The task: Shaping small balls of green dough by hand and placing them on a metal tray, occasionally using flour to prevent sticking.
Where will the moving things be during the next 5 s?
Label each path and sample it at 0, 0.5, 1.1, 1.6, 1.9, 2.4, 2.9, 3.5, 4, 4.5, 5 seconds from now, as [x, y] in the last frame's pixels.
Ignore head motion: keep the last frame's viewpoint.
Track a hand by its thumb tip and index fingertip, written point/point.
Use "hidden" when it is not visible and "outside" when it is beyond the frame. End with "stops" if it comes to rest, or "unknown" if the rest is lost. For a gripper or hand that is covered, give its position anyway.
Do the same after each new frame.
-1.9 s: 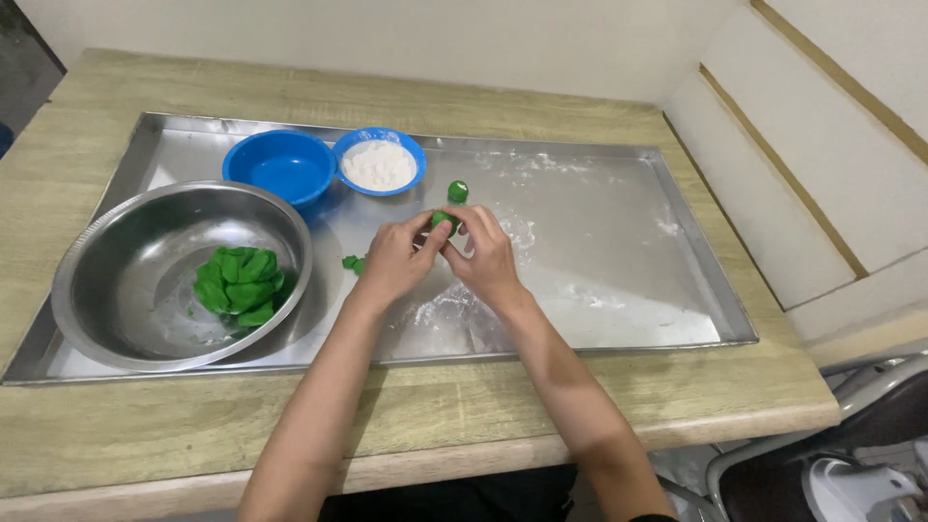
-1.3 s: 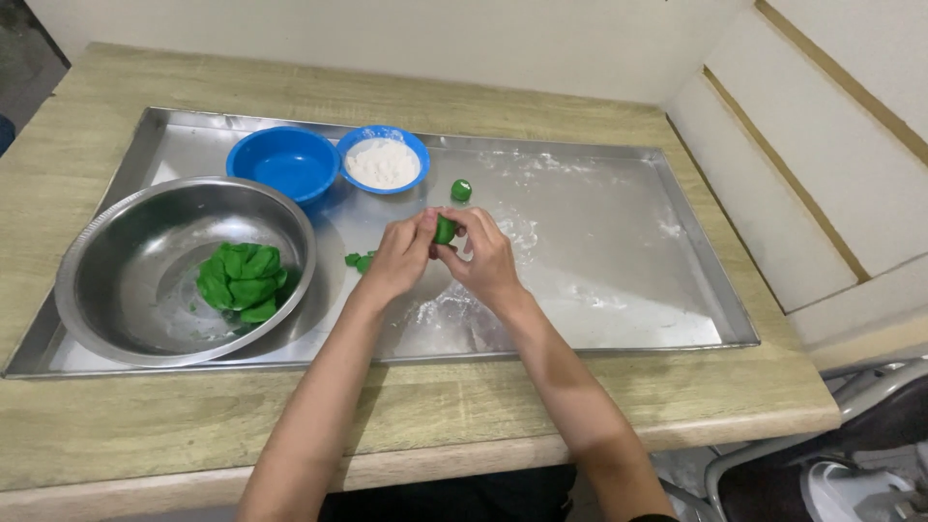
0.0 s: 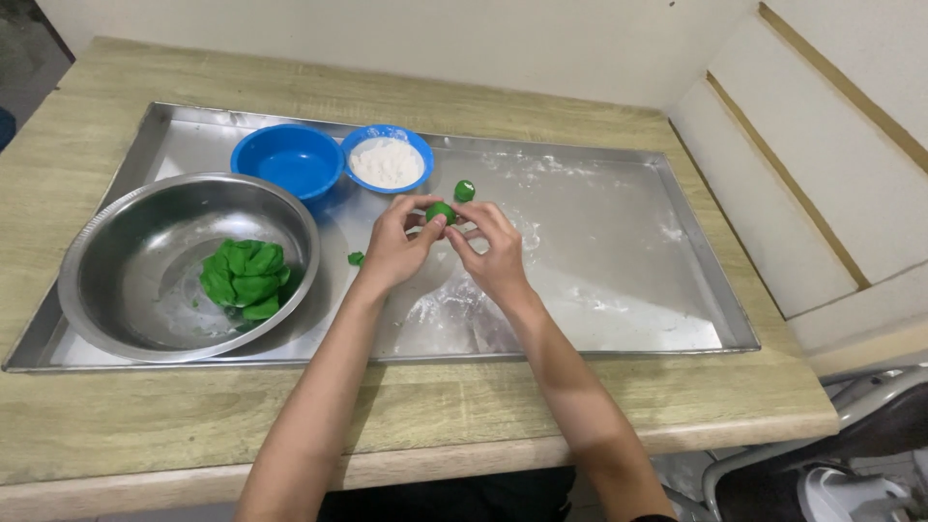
left hand: [440, 218]/[439, 199] [444, 222]/[448, 205] [438, 217]/[441, 205] [445, 221]/[448, 210] [438, 215]/[445, 201] [444, 224]/[454, 203] [446, 220]/[459, 202] [445, 226]/[459, 209] [439, 213]/[453, 202] [441, 218]/[456, 209] [443, 218]/[456, 210]
right hand: [446, 229]/[450, 204] [448, 227]/[448, 215] [441, 234]/[439, 209] [447, 232]/[446, 224] [455, 222]/[455, 212] [458, 220]/[457, 242] [455, 220]/[455, 230] [451, 229]/[444, 246] stops

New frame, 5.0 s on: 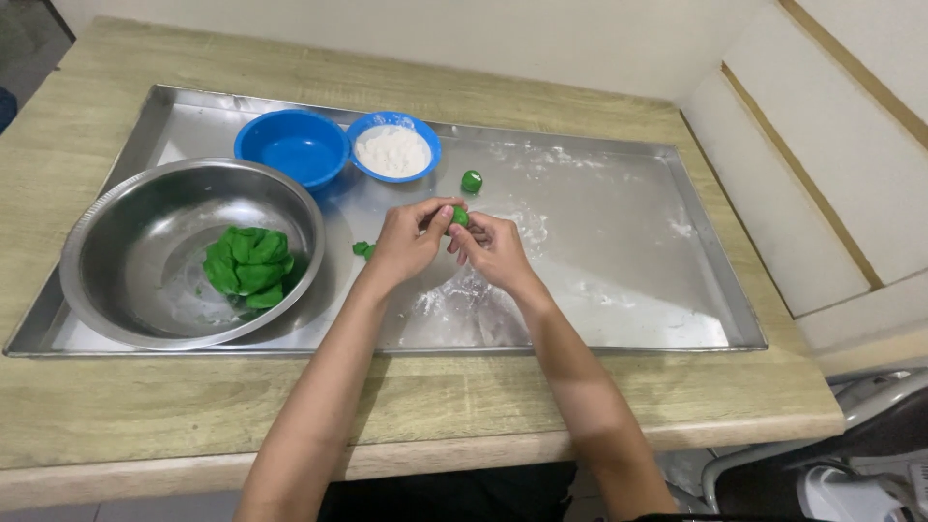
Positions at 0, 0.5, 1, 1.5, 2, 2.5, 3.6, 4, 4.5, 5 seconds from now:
small green dough ball: [458, 218] [458, 212] [453, 221] [454, 222] [459, 231] [470, 241] [451, 218] [442, 213] [451, 224] [450, 222]
left hand: [448, 208]/[462, 200] [451, 206]/[456, 205] [455, 208]/[456, 208] [469, 231]/[467, 224] [471, 243]/[469, 233] [471, 251]/[470, 239] [461, 226]/[458, 216] [454, 217]/[450, 205] [451, 214]/[453, 215] [457, 236]/[456, 218]
right hand: [451, 226]/[447, 234] [454, 227]/[453, 234] [450, 229]/[456, 200] [457, 224]/[455, 212] [451, 236]/[458, 222] [447, 232]/[459, 233] [448, 236]/[448, 204] [446, 232]/[447, 199] [451, 227]/[449, 206] [458, 216]/[455, 209]

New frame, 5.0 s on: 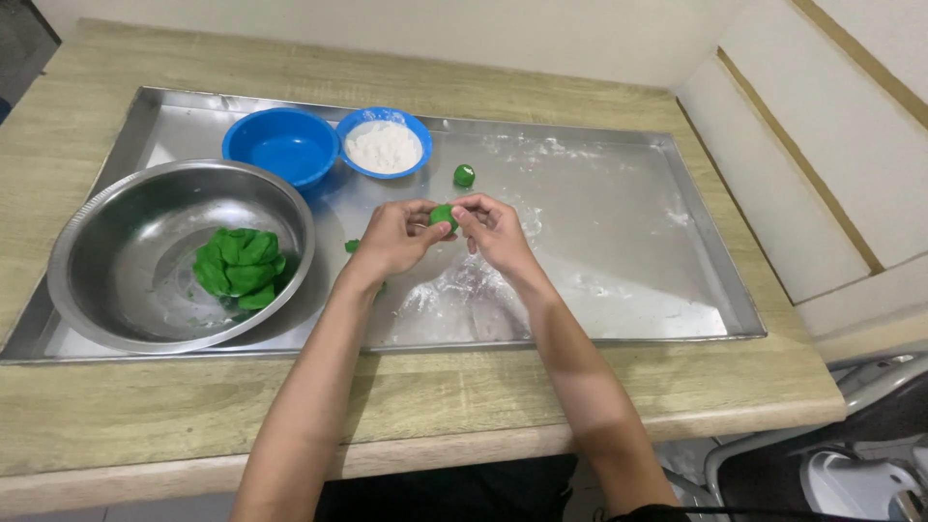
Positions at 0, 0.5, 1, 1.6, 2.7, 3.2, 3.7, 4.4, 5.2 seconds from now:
small green dough ball: [444, 218] [441, 215] [444, 220] [452, 230] [497, 211] [501, 227] [499, 221] [490, 210] [506, 221]
left hand: [451, 231]/[449, 213] [445, 216]/[443, 206] [448, 228]/[447, 224] [454, 230]/[455, 232] [423, 190]/[446, 229] [427, 194]/[446, 227] stops
right hand: [452, 211]/[448, 204] [438, 239]/[439, 190] [435, 236]/[440, 196] [432, 237]/[436, 211] [493, 185]/[479, 187] [493, 179]/[490, 221] [501, 177]/[485, 197] [490, 185]/[475, 188] [516, 171]/[498, 209]

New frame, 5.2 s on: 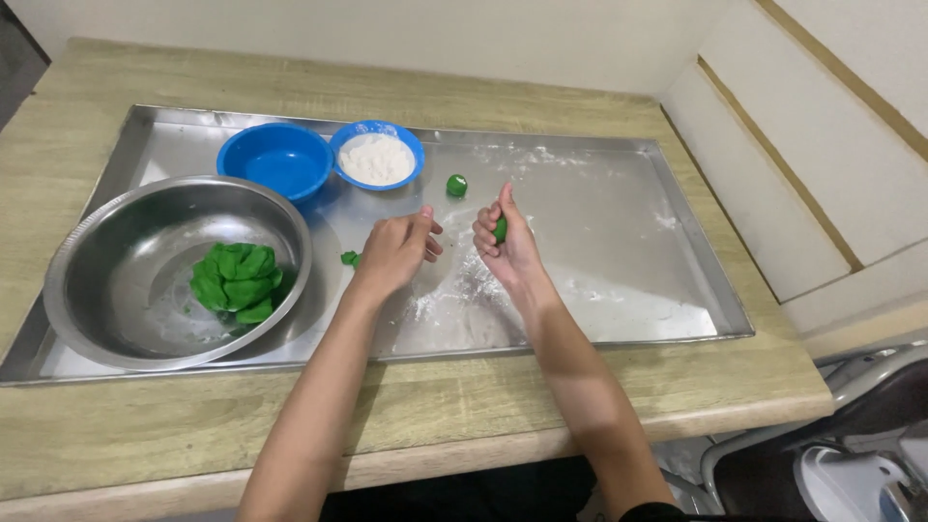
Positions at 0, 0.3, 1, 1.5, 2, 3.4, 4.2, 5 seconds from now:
small green dough ball: [499, 229] [500, 229] [485, 225] [486, 222] [484, 213] [482, 219] [452, 231] [366, 229]
left hand: [426, 207]/[442, 235] [431, 209]/[443, 237] [430, 208]/[434, 248] [426, 210]/[434, 248] [416, 205]/[435, 243] [454, 229]/[443, 212] [461, 255]/[452, 205] [348, 184]/[376, 205]
right hand: [508, 180]/[491, 217] [499, 186]/[496, 223] [500, 187]/[472, 202] [492, 190]/[474, 206] [493, 195]/[473, 192] [484, 199]/[480, 193] [455, 227]/[444, 207] [432, 245]/[425, 243]

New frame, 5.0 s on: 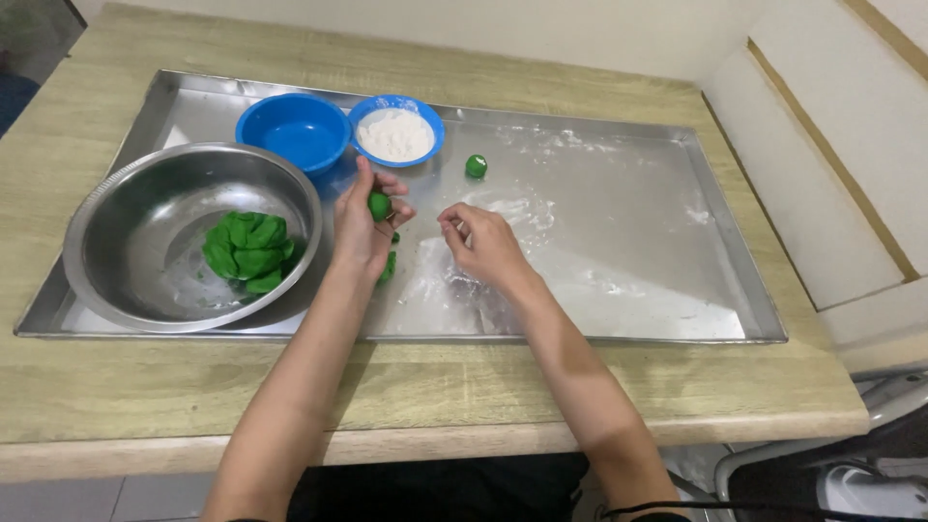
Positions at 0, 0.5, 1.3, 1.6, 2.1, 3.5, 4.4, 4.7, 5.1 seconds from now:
small green dough ball: [378, 204] [376, 209] [393, 221] [404, 229] [398, 221] [407, 216] [408, 208] [407, 206] [428, 207]
left hand: [362, 157]/[390, 181] [341, 156]/[386, 193] [403, 178]/[422, 181] [416, 182]/[434, 173] [410, 183]/[432, 187] [419, 186]/[437, 203] [441, 216]/[437, 209] [434, 207]/[437, 207] [421, 199]/[440, 196]

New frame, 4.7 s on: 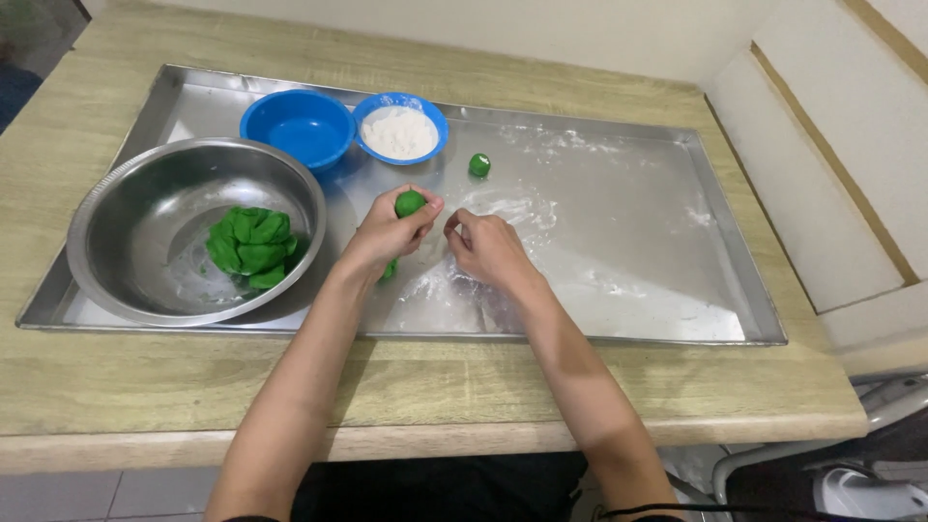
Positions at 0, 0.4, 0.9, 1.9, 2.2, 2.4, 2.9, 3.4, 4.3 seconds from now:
small green dough ball: [410, 204] [431, 206] [438, 208] [442, 218] [441, 216] [441, 214] [432, 208] [436, 208] [506, 166]
left hand: [438, 206]/[441, 206] [425, 197]/[444, 194] [454, 222]/[444, 195] [448, 200]/[454, 205] [442, 199]/[453, 197] [446, 188]/[455, 195] [453, 207]/[453, 204] [431, 191]/[450, 193] [427, 190]/[429, 188]
right hand: [454, 239]/[449, 235] [454, 233]/[449, 225] [441, 232]/[441, 193] [429, 229]/[440, 204] [432, 229]/[440, 201] [433, 226]/[442, 199] [437, 231]/[437, 200] [436, 226]/[438, 194] [501, 177]/[515, 158]

